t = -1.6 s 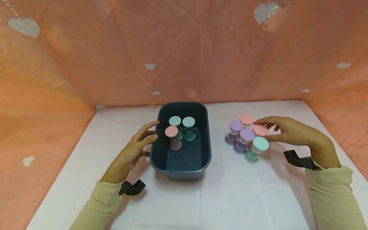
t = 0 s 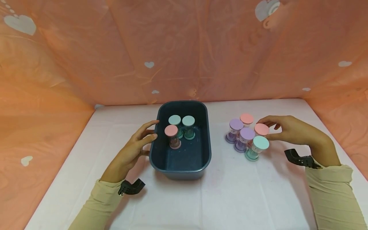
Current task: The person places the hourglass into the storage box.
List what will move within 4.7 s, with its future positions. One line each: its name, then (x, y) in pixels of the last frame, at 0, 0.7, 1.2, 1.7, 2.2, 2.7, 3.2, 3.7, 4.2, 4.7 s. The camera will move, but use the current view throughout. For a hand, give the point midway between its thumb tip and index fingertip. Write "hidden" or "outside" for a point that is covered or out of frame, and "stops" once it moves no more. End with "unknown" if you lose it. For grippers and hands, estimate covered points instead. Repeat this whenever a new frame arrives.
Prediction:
pink hourglass: (259, 134) (260, 133) (264, 130) (267, 125) (271, 122) (271, 122) (270, 121) (266, 122) (260, 124) (255, 127)
right hand: (257, 132) (259, 130) (263, 127) (268, 120) (272, 117) (273, 117) (272, 116) (270, 116) (261, 119) (255, 121)

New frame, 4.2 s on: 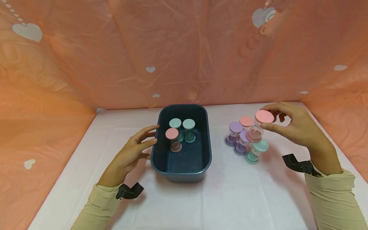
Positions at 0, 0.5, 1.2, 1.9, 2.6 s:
pink hourglass: (259, 127) (254, 129) (250, 130) (245, 129) (224, 131)
right hand: (260, 121) (254, 124) (251, 126) (247, 124) (224, 125)

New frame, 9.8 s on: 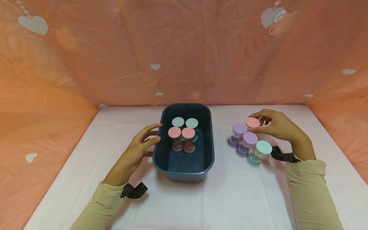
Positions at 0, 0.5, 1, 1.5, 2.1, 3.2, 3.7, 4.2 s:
pink hourglass: (250, 128) (257, 126) (264, 122) (264, 120) (262, 120) (242, 125) (235, 128) (229, 128)
right hand: (248, 125) (256, 122) (263, 116) (265, 115) (263, 114) (241, 119) (235, 123) (228, 124)

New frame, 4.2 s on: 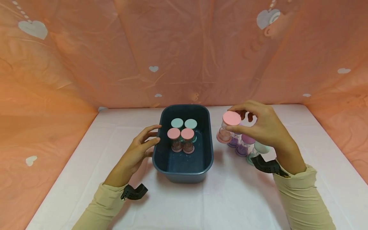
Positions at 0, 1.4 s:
pink hourglass: (227, 128) (213, 131)
right hand: (227, 124) (211, 124)

